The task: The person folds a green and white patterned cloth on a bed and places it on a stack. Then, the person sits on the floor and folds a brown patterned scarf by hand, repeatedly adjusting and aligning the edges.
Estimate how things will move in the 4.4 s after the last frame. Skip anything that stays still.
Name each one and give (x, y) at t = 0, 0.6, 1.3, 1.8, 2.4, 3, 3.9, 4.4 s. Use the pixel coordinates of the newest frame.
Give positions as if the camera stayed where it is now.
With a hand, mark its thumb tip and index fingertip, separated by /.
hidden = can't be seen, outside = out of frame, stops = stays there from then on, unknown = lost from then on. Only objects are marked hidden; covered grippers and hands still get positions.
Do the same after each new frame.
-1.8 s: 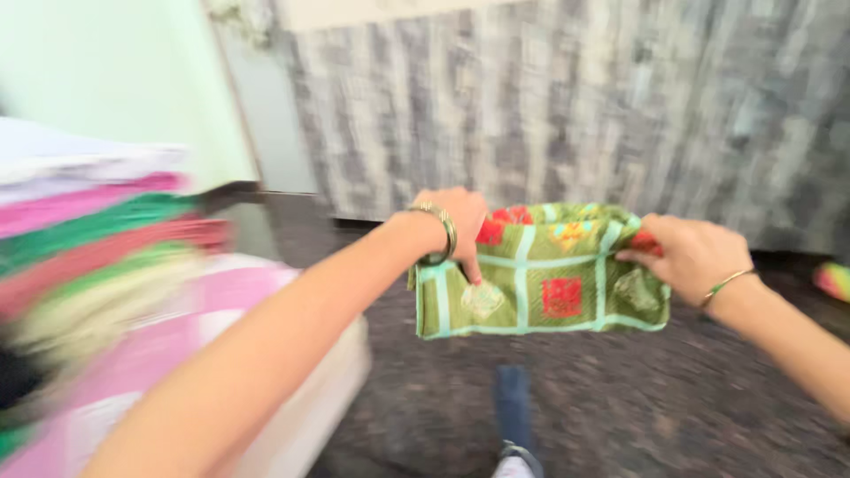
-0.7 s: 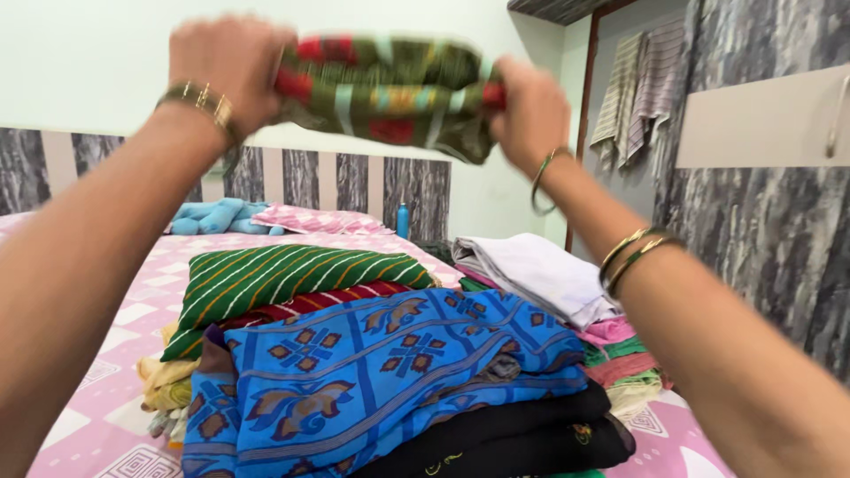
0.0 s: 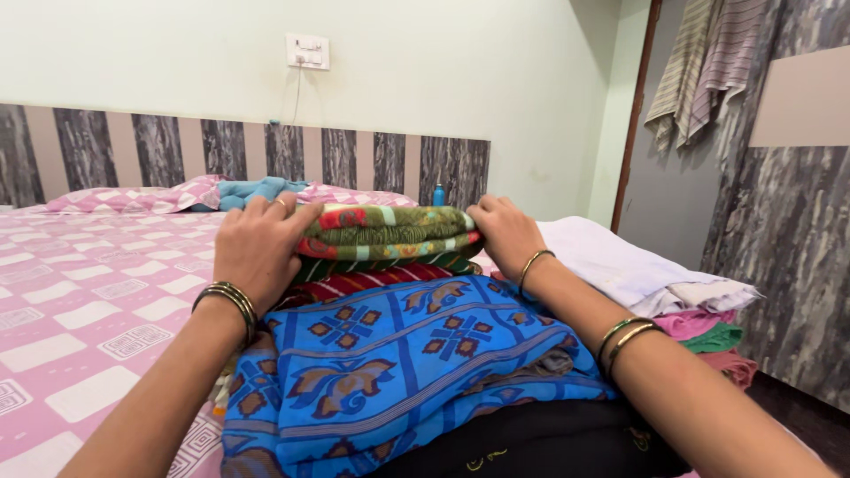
green checked patterned cloth: (388, 232) (354, 222) (331, 232) (310, 241) (336, 237) (346, 245) (343, 267) (366, 252)
left hand: (289, 256)/(314, 214) (305, 220)/(298, 218) (357, 277)/(356, 273) (344, 295)/(344, 299) (279, 248)/(296, 200) (291, 275)/(312, 238) (351, 259)/(336, 229) (368, 236)/(352, 212)
right hand: (479, 240)/(473, 228) (420, 250)/(396, 200) (416, 244)/(377, 206) (399, 247)/(360, 216) (395, 249)/(369, 213) (452, 266)/(418, 232) (369, 248)/(368, 226) (423, 240)/(425, 228)

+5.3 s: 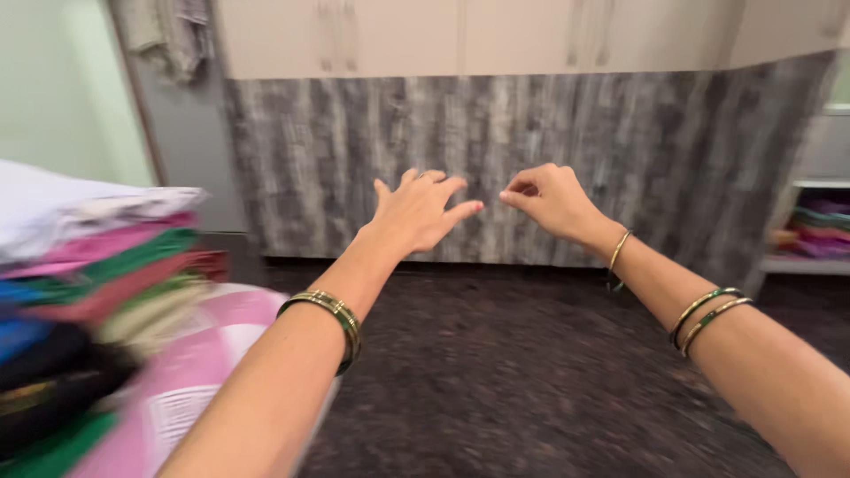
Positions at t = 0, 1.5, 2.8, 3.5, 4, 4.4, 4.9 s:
left hand: (478, 208)/(460, 184) outside outside outside outside unknown

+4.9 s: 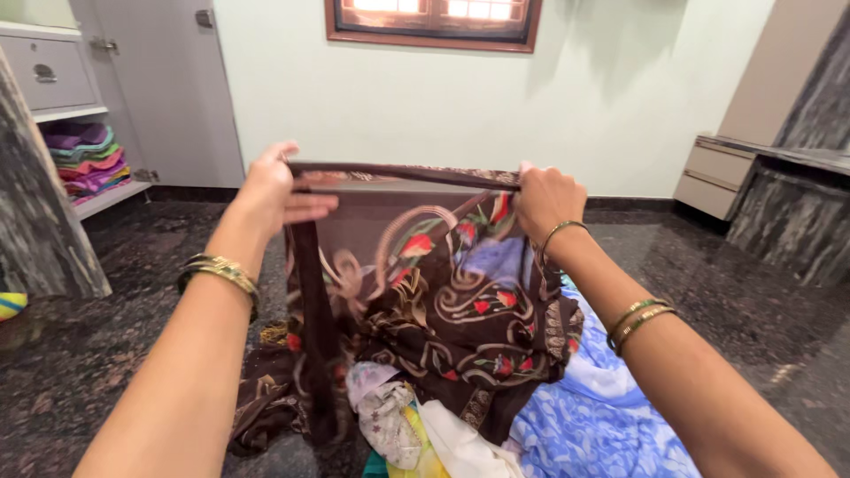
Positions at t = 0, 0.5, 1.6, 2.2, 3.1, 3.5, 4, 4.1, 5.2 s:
brown floral patterned scarf: (425, 299) (434, 268) (432, 325) (412, 314) (419, 315) (420, 319) (407, 298) (404, 296) (386, 269)
left hand: (286, 158)/(298, 149) (276, 125)/(274, 95) (462, 191)/(447, 148) (296, 102)/(316, 88) (405, 196)/(396, 171) (402, 171)/(409, 165) (215, 143)/(226, 138) (202, 165)/(212, 154) (272, 41)/(282, 22)
right hand: (528, 190)/(529, 184) (664, 71)/(637, 58) (433, 148)/(435, 149) (447, 170)/(458, 165) (431, 169)/(430, 166) (420, 200)/(420, 193) (571, 218)/(571, 219) (579, 195)/(573, 189) (513, 228)/(513, 237)

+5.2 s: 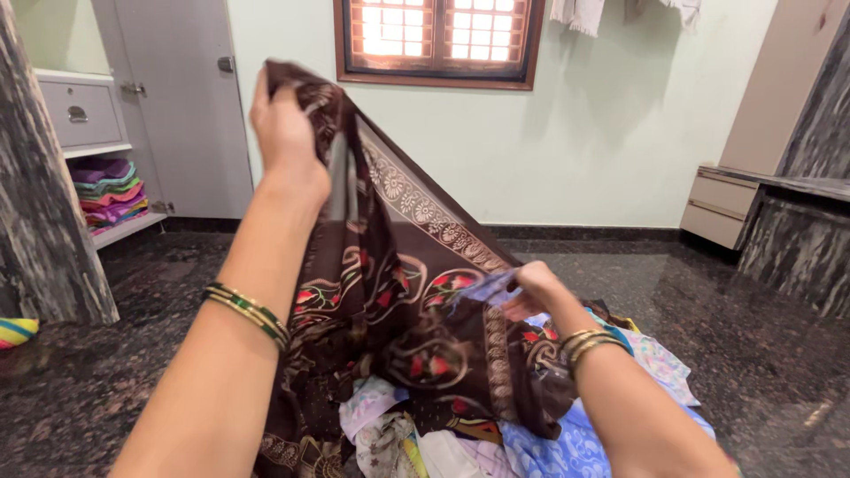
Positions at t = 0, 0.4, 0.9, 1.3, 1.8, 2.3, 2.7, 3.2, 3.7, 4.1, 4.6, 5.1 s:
brown floral patterned scarf: (392, 299) (429, 267) (436, 328) (431, 314) (409, 303) (433, 334) (432, 343) (402, 348) (412, 360) (396, 332) (395, 344) (403, 346)
left hand: (291, 87)/(301, 70) (271, 129)/(271, 123) (443, 201)/(439, 199) (398, 100)/(408, 99) (188, 148)/(212, 139) (427, 228)/(418, 206) (388, 153)/(393, 151) (230, 182)/(240, 181) (435, 213)/(439, 202) (240, 142)/(252, 142) (342, 175)/(327, 159) (402, 159)/(418, 157)
right hand: (519, 260)/(519, 269) (566, 140)/(560, 108) (438, 164)/(455, 183) (465, 227)/(475, 217) (645, 168)/(623, 150) (467, 202)/(452, 187) (448, 220)/(454, 201) (564, 227)/(560, 223) (437, 203)/(440, 205) (566, 247)/(570, 247) (530, 190)/(507, 171) (478, 199)/(470, 188)

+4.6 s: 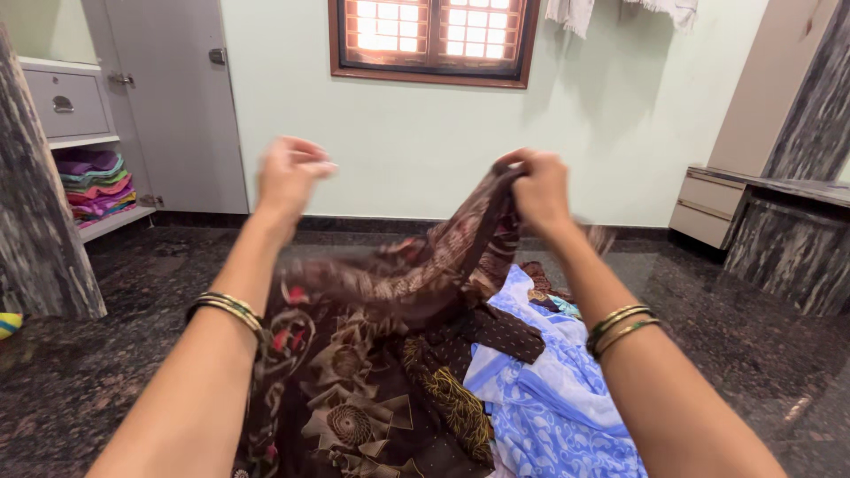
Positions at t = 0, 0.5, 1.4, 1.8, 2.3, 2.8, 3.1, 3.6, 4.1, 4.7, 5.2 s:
brown floral patterned scarf: (385, 339) (393, 341) (383, 334) (382, 331) (382, 335) (386, 331) (408, 329) (395, 358) (398, 328) (407, 347) (395, 345)
left hand: (331, 168)/(316, 152) (391, 152)/(407, 150) (341, 166)/(343, 173) (349, 173)/(353, 180) (356, 200)/(362, 202) (344, 251)/(339, 244) (300, 252)/(309, 250) (434, 188)/(428, 184) (297, 206)/(290, 175) (328, 203)/(334, 198) (426, 201)/(411, 192)
right hand: (520, 184)/(498, 164) (468, 192)/(460, 181) (502, 190)/(518, 189) (505, 176)/(502, 170) (512, 178)/(519, 162) (560, 137)/(557, 130) (706, 141)/(696, 143) (431, 207)/(419, 206) (553, 158)/(543, 139) (542, 175)/(545, 201) (430, 206)/(427, 212)

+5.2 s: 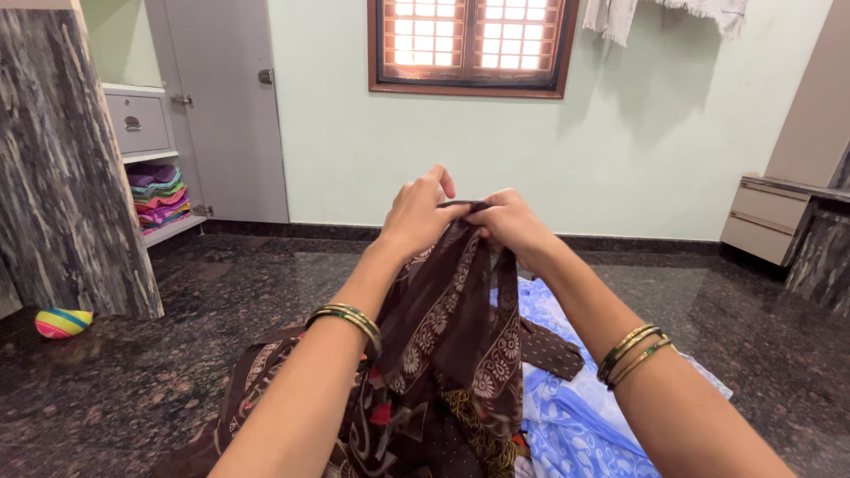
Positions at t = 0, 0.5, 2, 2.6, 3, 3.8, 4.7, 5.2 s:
brown floral patterned scarf: (432, 352) (442, 319) (457, 323) (462, 333) (446, 349) (476, 328) (443, 334) (461, 338)
left hand: (464, 211)/(449, 203) (290, 234)/(307, 235) (358, 264)/(341, 261) (397, 183)/(398, 194) (435, 189)/(425, 205) (318, 247)/(321, 247) (413, 208)/(412, 200) (297, 210)/(300, 211)
right hand: (467, 216)/(464, 222) (706, 150)/(699, 153) (679, 157)/(677, 152) (555, 159)/(556, 160) (480, 205)/(496, 200) (686, 161)/(680, 157) (515, 186)/(507, 189) (662, 195)/(665, 190)

